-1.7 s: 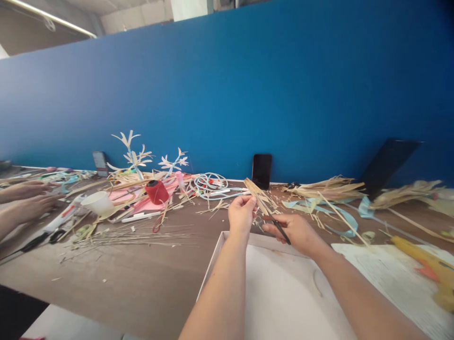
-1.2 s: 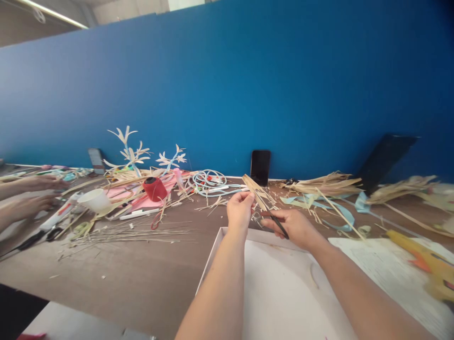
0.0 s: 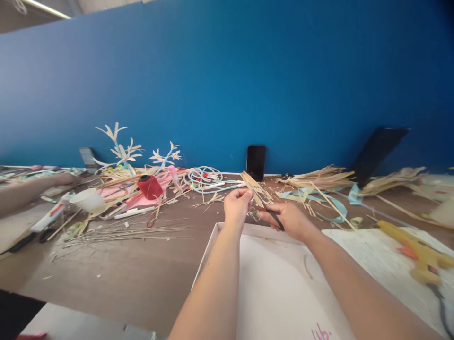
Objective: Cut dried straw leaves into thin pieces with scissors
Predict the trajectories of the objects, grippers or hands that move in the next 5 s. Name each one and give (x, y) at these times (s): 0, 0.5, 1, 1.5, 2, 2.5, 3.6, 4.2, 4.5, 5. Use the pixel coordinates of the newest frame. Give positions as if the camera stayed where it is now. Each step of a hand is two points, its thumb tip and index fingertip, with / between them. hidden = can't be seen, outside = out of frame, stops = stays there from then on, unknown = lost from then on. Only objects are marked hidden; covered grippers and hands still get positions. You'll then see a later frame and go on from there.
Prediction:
black-handled scissors: (268, 210) (282, 206) (285, 196) (283, 198) (288, 198) (291, 192) (303, 188) (270, 214) stops
dried straw leaf piece: (251, 183) (248, 186) (263, 189) (261, 193) (253, 194) (268, 196) (283, 199) (233, 176) (234, 177) (237, 179)
left hand: (252, 190)/(252, 192) (247, 189)/(247, 192) (263, 195)/(260, 198) (259, 193)/(256, 199) (251, 191)/(251, 195) (268, 200)/(266, 194) (278, 204)/(273, 207) (238, 185)/(236, 185) (241, 184)/(239, 186) (245, 185)/(242, 187)
right hand: (259, 215)/(259, 218) (269, 210)/(267, 201) (273, 202)/(270, 195) (272, 205)/(268, 196) (278, 202)/(278, 194) (279, 196)/(280, 185) (289, 190)/(290, 183) (262, 221)/(259, 213) (261, 222)/(254, 207) (261, 217)/(256, 207)

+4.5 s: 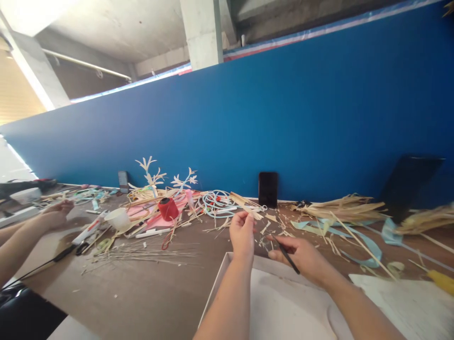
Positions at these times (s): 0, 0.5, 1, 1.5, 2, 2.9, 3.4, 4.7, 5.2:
dried straw leaf piece: (245, 205) (248, 207) (250, 208) (250, 207) (249, 206) (257, 205) (258, 206) (257, 207) (264, 209)
left hand: (252, 213)/(250, 214) (256, 214)/(253, 215) (258, 215)/(255, 216) (258, 215)/(255, 216) (256, 215)/(254, 216) (260, 216)/(259, 215) (261, 217)/(261, 216) (260, 216)/(260, 217) (266, 219)/(266, 220)
right hand: (273, 256)/(266, 238) (273, 250)/(268, 238) stops

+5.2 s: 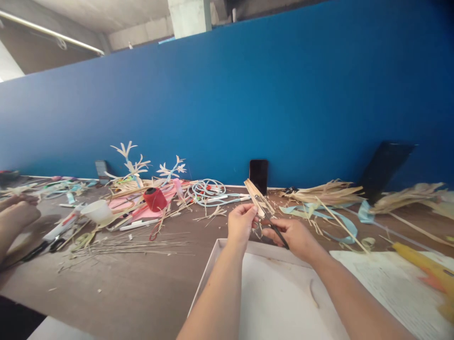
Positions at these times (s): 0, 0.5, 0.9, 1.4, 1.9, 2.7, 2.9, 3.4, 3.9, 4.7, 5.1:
dried straw leaf piece: (255, 196) (254, 197) (252, 199) (257, 203) (259, 202) (260, 203) (261, 203) (262, 204) (264, 207) (265, 203) (264, 202)
left hand: (257, 206)/(257, 207) (256, 206)/(256, 207) (251, 204)/(251, 206) (256, 205)/(256, 208) (258, 206)/(259, 208) (261, 207)/(259, 211) stops
right hand: (264, 233)/(260, 226) (263, 233)/(259, 226) (262, 234)/(258, 228) (263, 232)/(268, 241) (261, 228)/(265, 235) (263, 232)/(262, 226) (265, 232)/(266, 211) (266, 233)/(267, 206) (266, 231)/(265, 225) (271, 230)/(271, 234) (270, 231)/(272, 235)

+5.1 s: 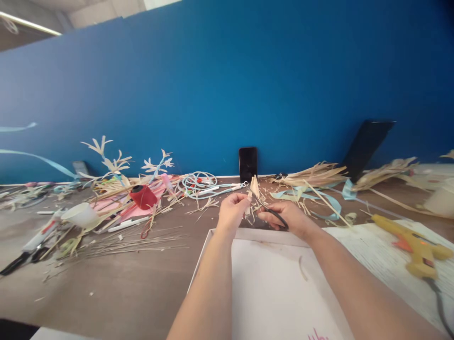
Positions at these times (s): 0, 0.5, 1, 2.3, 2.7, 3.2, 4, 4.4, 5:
dried straw leaf piece: (253, 189) (254, 188) (254, 188) (242, 180) (240, 179) (239, 179) (235, 182) stops
left hand: (251, 197)/(249, 201) (248, 195)/(246, 199) (248, 197)/(248, 200) (244, 193)/(244, 191) stops
right hand: (260, 216)/(262, 219) (261, 215)/(261, 218) (261, 214)/(261, 217) (257, 216)/(255, 218) (255, 219)/(253, 218) (253, 219)/(252, 220) (254, 217)/(251, 214) stops

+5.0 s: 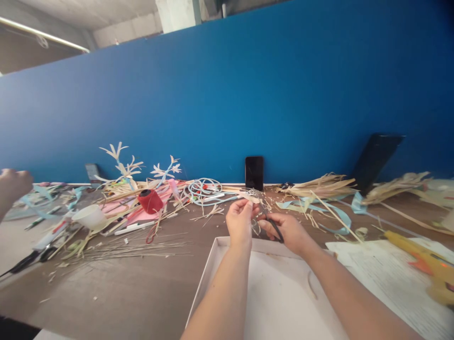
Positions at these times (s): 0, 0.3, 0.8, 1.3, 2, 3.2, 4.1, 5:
left hand: (251, 200)/(248, 201) (250, 200)/(247, 201) (249, 199)/(246, 199) (253, 202)/(252, 201) (252, 201)/(250, 201) (242, 196)/(242, 199) (252, 200)/(252, 204) (255, 202)/(254, 205)
right hand: (259, 224)/(257, 223) (259, 224)/(257, 223) (261, 229)/(257, 225) (263, 226)/(259, 226) (262, 231)/(261, 228) (265, 230)/(259, 227) (264, 232)/(261, 231) (262, 226)/(261, 230)

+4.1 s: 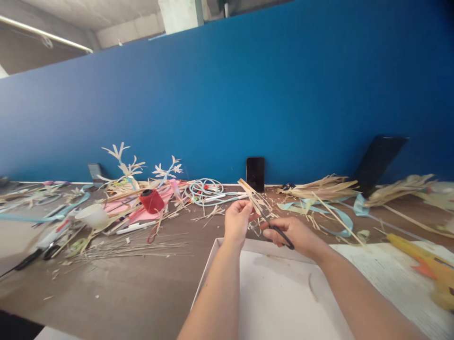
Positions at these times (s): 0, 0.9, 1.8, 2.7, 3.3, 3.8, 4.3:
left hand: (253, 202)/(253, 205) (256, 203)/(255, 207) (249, 201)/(248, 204) (247, 199)/(246, 203) (246, 200)/(245, 198) stops

